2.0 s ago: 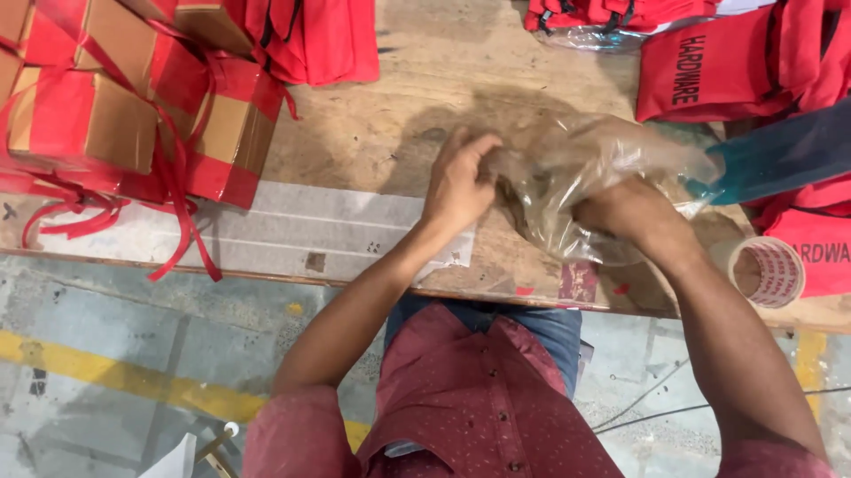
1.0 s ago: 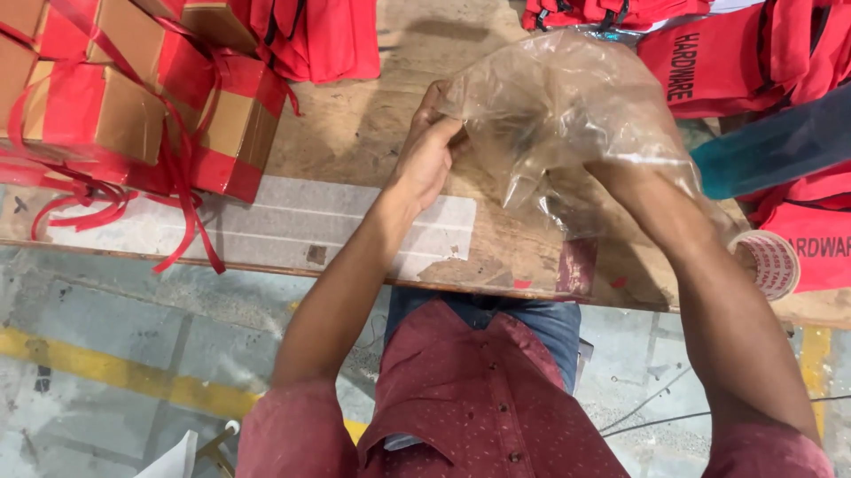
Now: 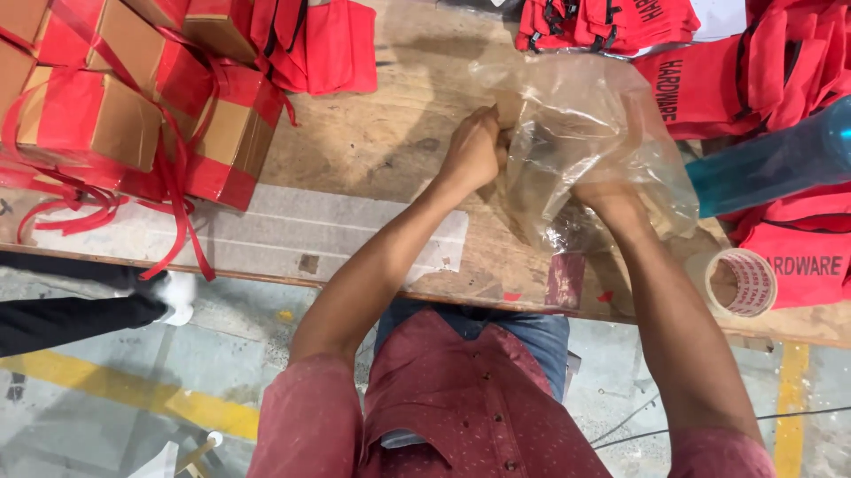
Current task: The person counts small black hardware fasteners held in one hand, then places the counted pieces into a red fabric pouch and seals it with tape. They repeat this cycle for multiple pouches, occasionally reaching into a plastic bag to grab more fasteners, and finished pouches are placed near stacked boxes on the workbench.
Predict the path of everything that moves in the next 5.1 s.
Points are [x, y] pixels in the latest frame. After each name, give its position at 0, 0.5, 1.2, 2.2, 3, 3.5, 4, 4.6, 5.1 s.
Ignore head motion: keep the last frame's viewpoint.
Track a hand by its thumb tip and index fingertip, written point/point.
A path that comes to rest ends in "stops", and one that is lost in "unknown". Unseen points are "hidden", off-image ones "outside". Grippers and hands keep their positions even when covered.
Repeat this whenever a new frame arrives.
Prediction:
clear plastic bag: [588, 143] [609, 128] [580, 136] [562, 154] stops
bunch of small black fasteners: hidden hidden hidden [563, 204] [512, 245] [515, 247] [513, 243] stops
left hand: [494, 140]/[498, 121] [537, 100]/[543, 99] [516, 193]/[549, 160] [504, 227]/[521, 203] [480, 213]/[520, 199] [483, 215]/[519, 212] [480, 215]/[524, 209] [476, 212]/[523, 205] [475, 213]/[523, 201]
right hand: [564, 165]/[556, 147] [579, 147]/[569, 134] [571, 178]/[565, 175] [566, 182]/[548, 185] [532, 201]/[515, 194] [522, 229]/[500, 214] [520, 213]/[511, 215] [514, 221]/[506, 219] [554, 200]/[537, 184]

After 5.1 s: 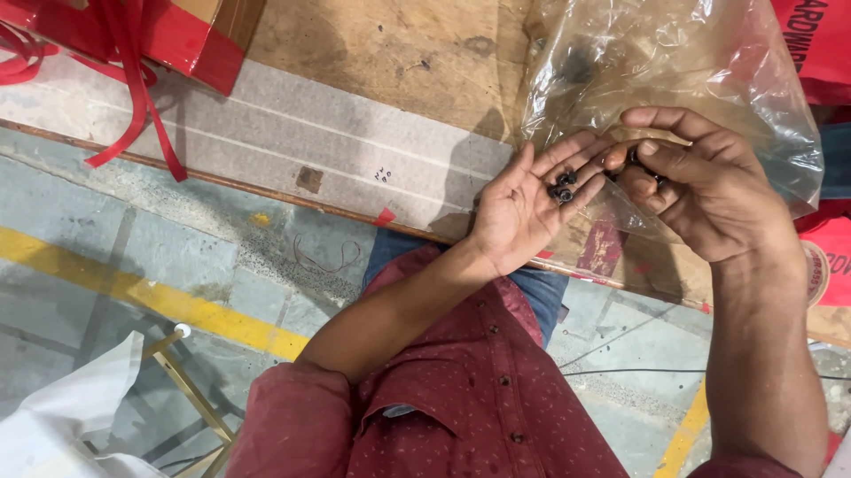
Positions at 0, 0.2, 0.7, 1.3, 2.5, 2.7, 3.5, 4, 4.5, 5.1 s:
left hand: [525, 138]/[590, 134] [526, 139]/[590, 137] [526, 143]/[590, 142] [547, 161]/[590, 139] [538, 149]/[583, 141] [539, 152]/[578, 151] [535, 148]/[573, 152] [537, 147]/[580, 152] [537, 146]/[595, 135] [538, 147]/[593, 144]
right hand: [649, 148]/[630, 120] [636, 152]/[614, 141] [646, 136]/[626, 123] [632, 169]/[604, 165] [636, 159]/[614, 150] [615, 167]/[593, 153] [626, 182]/[609, 125] [625, 176]/[612, 125] [667, 152]/[660, 133] [599, 196]/[589, 159]

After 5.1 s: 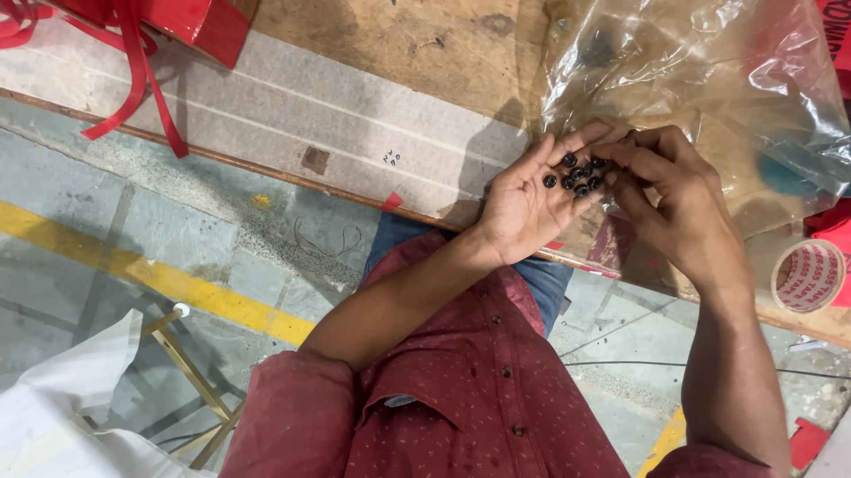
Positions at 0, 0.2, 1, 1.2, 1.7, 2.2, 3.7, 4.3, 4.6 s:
bunch of small black fasteners: [577, 175] [578, 176] [574, 181] [574, 181] [594, 180] [638, 112] [658, 110] stops
red fabric hardware pouch: hidden hidden hidden hidden hidden hidden outside outside [612, 10]
left hand: [545, 134]/[603, 131] [545, 134]/[602, 134] [547, 133]/[607, 132] [545, 133]/[607, 126] [575, 133]/[614, 138] [754, 161]/[766, 167] outside outside [568, 41]/outside
right hand: [608, 186]/[600, 147] [605, 179]/[603, 147] [612, 188]/[610, 153] [609, 192]/[608, 161] [678, 164]/[661, 147] [706, 145]/[662, 119] [630, 175]/[602, 178] [600, 38]/[612, 8] outside

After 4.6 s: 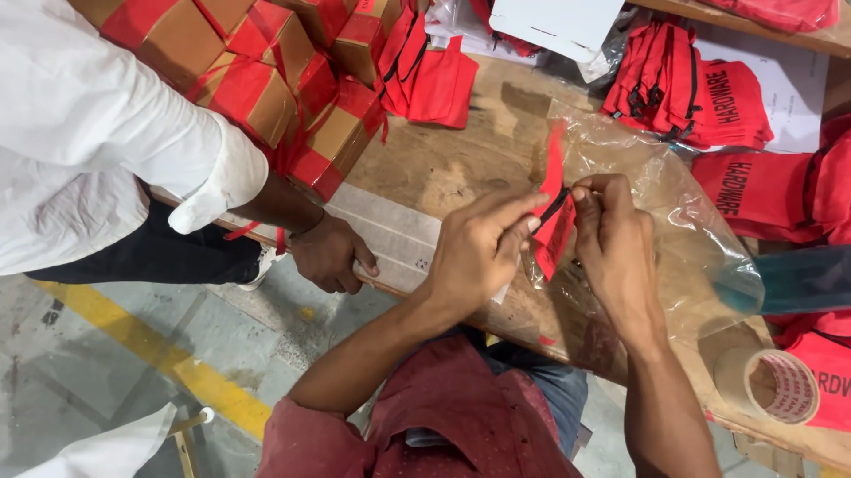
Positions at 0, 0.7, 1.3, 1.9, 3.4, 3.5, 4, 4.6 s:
bunch of small black fasteners: [602, 263] [602, 263] [602, 263] [602, 263] hidden hidden [582, 244] [548, 251]
red fabric hardware pouch: [553, 210] [538, 179] [522, 184] [522, 199] [502, 220] [483, 227] [493, 230] [488, 232]
left hand: [531, 222]/[544, 195] [519, 218]/[517, 196] [490, 239]/[502, 218] [483, 237]/[479, 226] [466, 249]/[478, 228] [463, 245]/[473, 221] [478, 245]/[479, 219] [471, 244]/[475, 225]
right hand: [582, 189]/[588, 190] [541, 223]/[547, 209] [525, 222]/[527, 213] [528, 219]/[538, 213] [547, 224]/[539, 232] [560, 213]/[544, 222] [608, 214]/[580, 219] [571, 228]/[554, 234]

